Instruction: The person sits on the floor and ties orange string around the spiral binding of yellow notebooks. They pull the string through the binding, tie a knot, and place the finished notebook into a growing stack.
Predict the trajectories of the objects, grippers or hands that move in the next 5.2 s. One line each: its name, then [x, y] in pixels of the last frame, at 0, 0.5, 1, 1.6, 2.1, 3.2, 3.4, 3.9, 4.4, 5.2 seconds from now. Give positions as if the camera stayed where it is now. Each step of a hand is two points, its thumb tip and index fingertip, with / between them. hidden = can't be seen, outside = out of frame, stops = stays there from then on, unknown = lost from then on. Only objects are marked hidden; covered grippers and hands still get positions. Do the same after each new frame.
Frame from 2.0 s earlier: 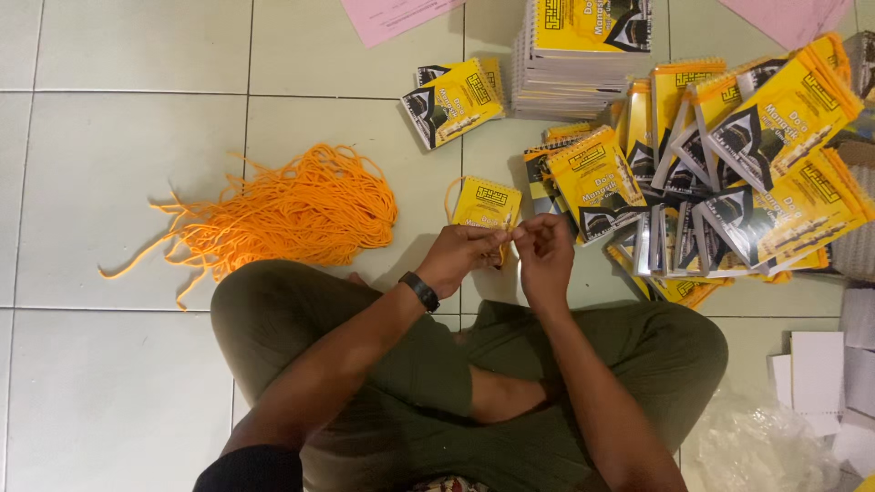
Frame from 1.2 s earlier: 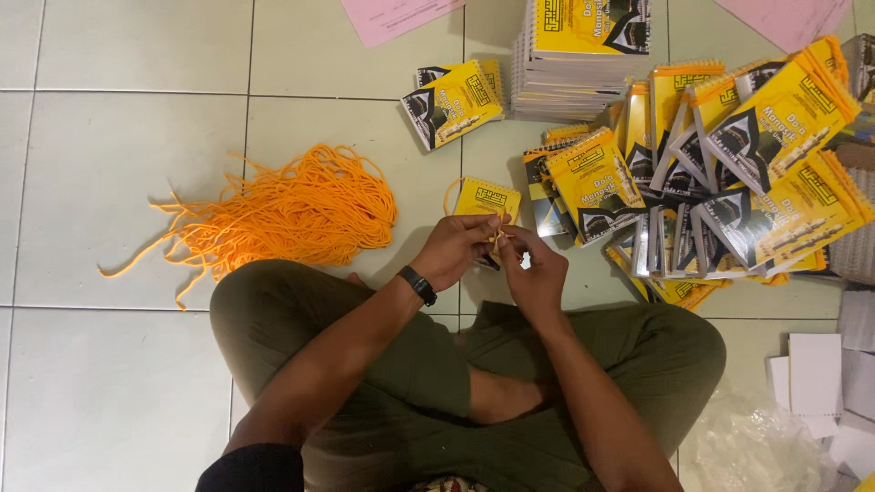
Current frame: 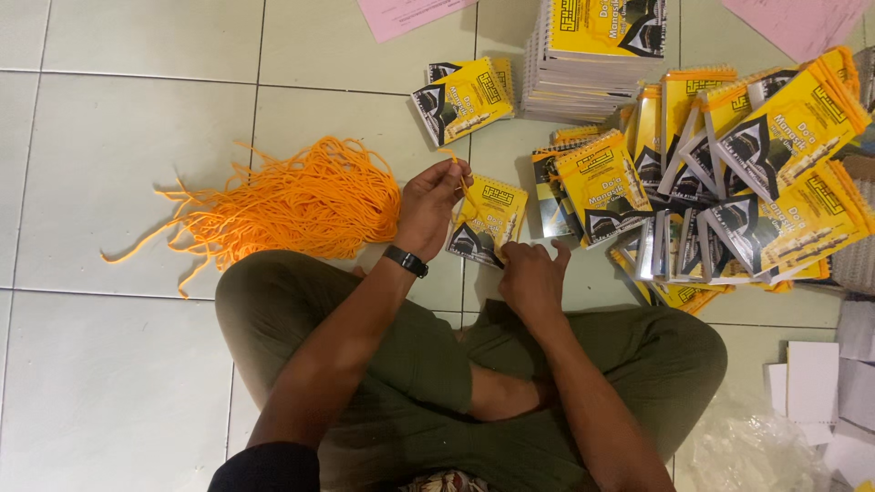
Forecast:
orange string: [473, 208] [473, 209] [475, 211] [477, 214] [519, 240] [512, 249] [512, 241] [514, 232] [519, 234] [522, 239]
left hand: [457, 166]/[467, 161] [457, 167]/[466, 161] [457, 167]/[466, 159] [462, 169]/[470, 162] [517, 247]/[520, 251] [507, 231]/[512, 234] [508, 255]/[513, 252] [508, 229]/[516, 225] [514, 231]/[523, 223] [515, 240]/[524, 236]
right hand: [512, 262]/[506, 256] [514, 261]/[509, 260] [517, 270]/[511, 259] [518, 280]/[509, 263] [521, 253]/[525, 232] [514, 247]/[518, 247] [516, 245]/[515, 249] [528, 229]/[525, 234] stops

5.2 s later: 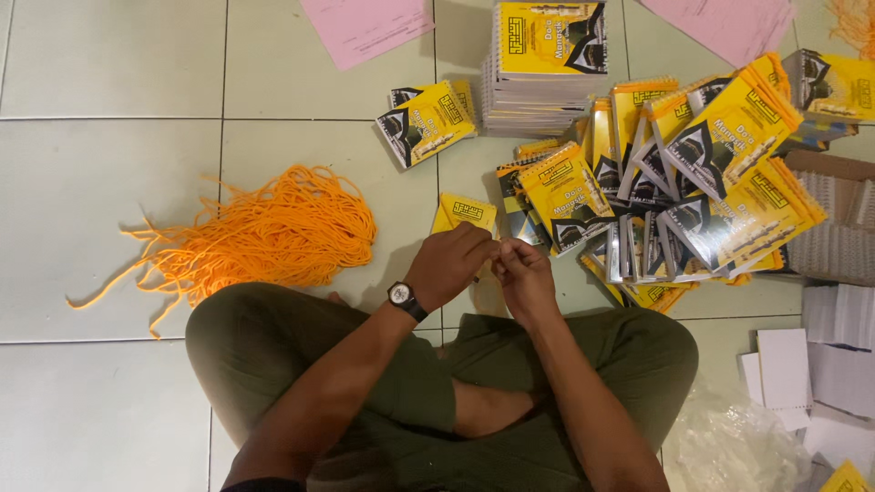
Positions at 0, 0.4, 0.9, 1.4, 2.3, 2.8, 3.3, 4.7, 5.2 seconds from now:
yellow spiral notebook: [462, 221] [462, 221] [462, 221] [462, 221] [462, 221] [470, 245] [386, 209] [474, 381] [453, 376]
orange string: [494, 250] [489, 244] [491, 246] [484, 255] [479, 251] [545, 321] [515, 243] [467, 286] [460, 308]
left hand: [487, 251]/[495, 247] [479, 243]/[482, 238] [481, 249]/[479, 246] [477, 253]/[474, 248] [473, 244]/[459, 251] [462, 241]/[446, 216] [376, 190]/[376, 156] [481, 351]/[494, 347] [464, 327]/[472, 322]
right hand: [503, 243]/[496, 246] [493, 249]/[492, 248] [490, 242]/[491, 240] [491, 254]/[490, 255] [479, 250]/[474, 249] [624, 345]/[625, 340] [581, 270]/[575, 267] [464, 291]/[463, 294] [461, 310]/[459, 307]

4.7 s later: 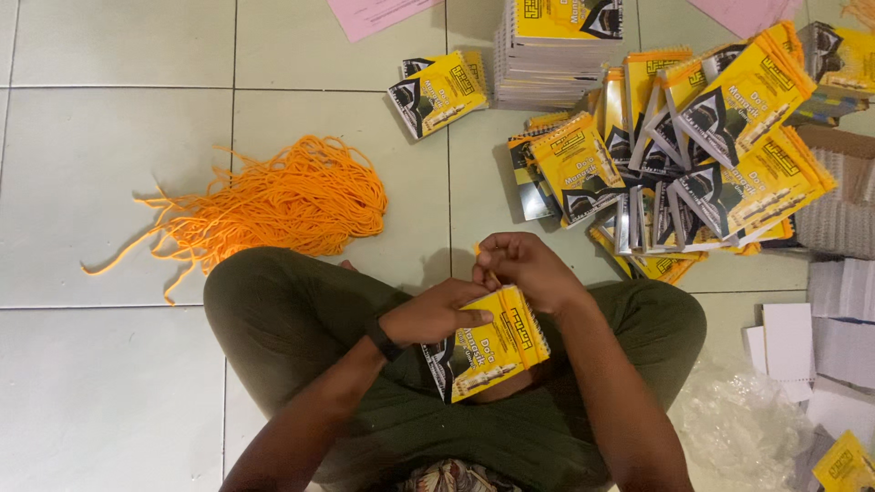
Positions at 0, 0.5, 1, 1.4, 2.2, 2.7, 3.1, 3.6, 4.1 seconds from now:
yellow spiral notebook: [485, 343] [463, 341] [466, 299] [463, 312] [461, 318] [459, 319] [454, 318] [459, 317] [462, 316]
orange string: [479, 253] [470, 277] [477, 264] [468, 271] [459, 276] [456, 269] [457, 268] [464, 271] [466, 265]
left hand: [492, 315]/[505, 312] [474, 296]/[481, 292] [461, 281]/[470, 237] [459, 276]/[470, 251] [456, 279]/[462, 275] [455, 270]/[452, 273] [452, 271]/[452, 273] [455, 276]/[463, 274] [454, 268]/[458, 274]
right hand: [475, 257]/[474, 261] [472, 278]/[470, 274] [480, 265]/[485, 258] [472, 266]/[476, 264] [466, 272]/[465, 272] [462, 276]/[458, 275] [459, 277]/[457, 273] [474, 280]/[470, 276] [453, 281]/[454, 286]

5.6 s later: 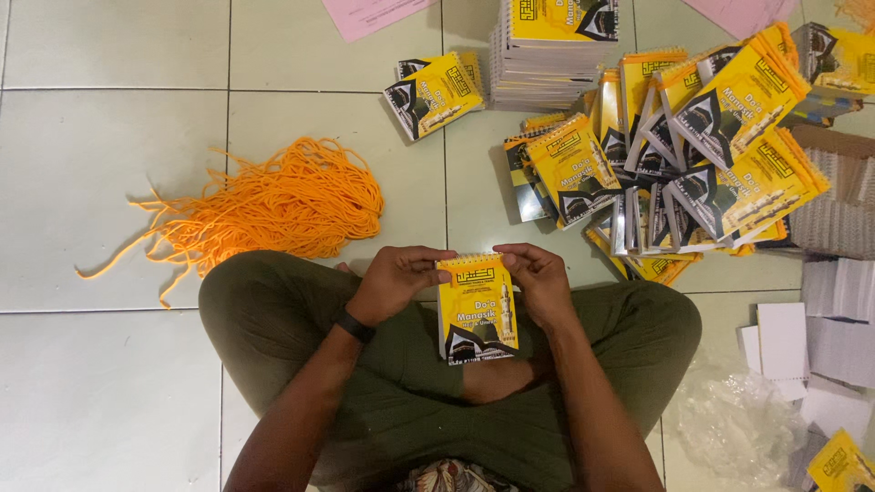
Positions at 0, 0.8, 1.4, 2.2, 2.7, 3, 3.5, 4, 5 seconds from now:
yellow spiral notebook: [477, 309] [582, 161] [594, 158] [600, 163] stops
orange string: [469, 260] [584, 123] [593, 117] stops
yellow spiral notebook: [434, 97] [434, 97] [434, 97] [434, 97] [434, 97] [434, 97] [451, 88] [465, 164] [486, 190]
orange string: hidden hidden hidden [378, 288] [365, 300] [475, 251] [474, 269] [494, 271] [508, 258]
left hand: [451, 277]/[456, 254] [218, 191]/[222, 185] [198, 245]/[200, 217] [323, 308]/[317, 310] [100, 334]/[161, 289] [473, 257]/[480, 240] [448, 133]/[438, 49] [474, 204]/[434, 126] [499, 228]/[465, 154]
right hand: [505, 255]/[496, 249] [552, 204]/[573, 165] [550, 195]/[561, 179] [421, 327]/[409, 312] [536, 275]/[506, 239] [485, 260]/[471, 243] [513, 229]/[508, 229] [550, 205]/[547, 206] [535, 214]/[534, 218]

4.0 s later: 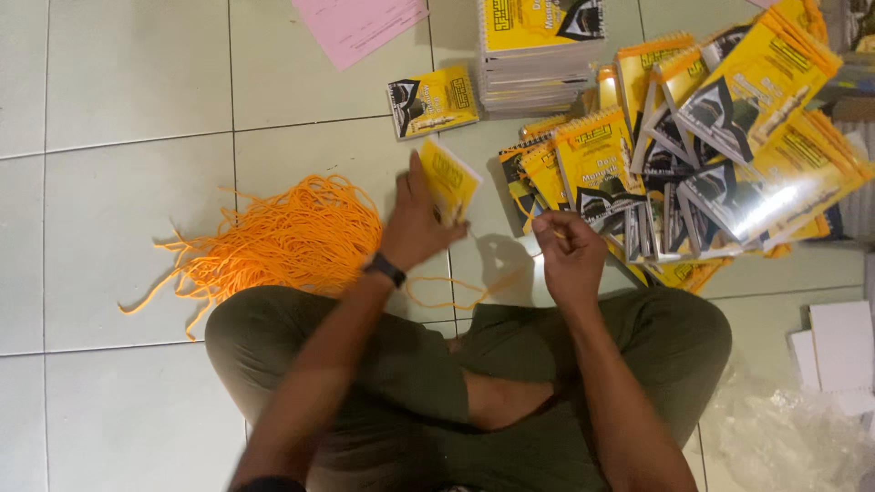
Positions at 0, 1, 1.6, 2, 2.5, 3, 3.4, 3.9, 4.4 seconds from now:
yellow spiral notebook: [446, 184] [470, 208] [482, 214] [485, 214] [492, 217] [487, 212] stops
orange string: [485, 291] [498, 278] [521, 239] [561, 268] [563, 269] [562, 269] [530, 241] [531, 235] [515, 269]
left hand: [462, 223]/[413, 148] [490, 245]/[446, 173] [488, 247]/[456, 176] [491, 250]/[458, 176] [496, 249]/[467, 180] [494, 247]/[457, 174] stops
right hand: [539, 219]/[537, 220] [522, 230]/[522, 234] [524, 241]/[537, 204] [502, 241]/[539, 201] [481, 243]/[528, 195] [514, 244]/[543, 199] [538, 241]/[564, 206] [534, 239]/[551, 204] [538, 239]/[533, 212]

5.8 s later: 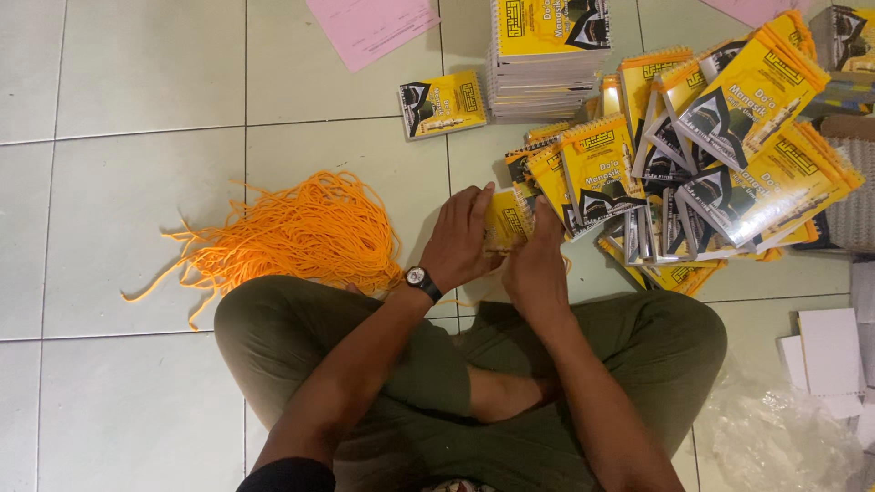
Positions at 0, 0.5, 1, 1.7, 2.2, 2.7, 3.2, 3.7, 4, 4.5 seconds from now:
yellow spiral notebook: [505, 221] [482, 244] [456, 222] [445, 220] stops
orange string: [474, 303] [495, 227] [425, 168] [462, 269] [488, 241] [481, 246] [483, 266] [481, 270] [483, 253] [470, 259]
left hand: [501, 253]/[491, 184] [475, 201]/[482, 196] [325, 143]/[338, 147] [448, 216]/[454, 207] [484, 247]/[486, 237] [477, 246]/[483, 237] [491, 264]/[488, 263] [483, 263]/[485, 257] [482, 254]/[489, 267] [463, 246]/[466, 250]
right hand: [514, 238]/[542, 198] [503, 247]/[517, 207] [509, 229]/[515, 204] [506, 275]/[510, 284] [500, 234]/[494, 239] [488, 240]/[490, 254] [491, 259]/[488, 250] [489, 263]/[488, 258] [491, 240]/[493, 240] [479, 260]/[477, 264]

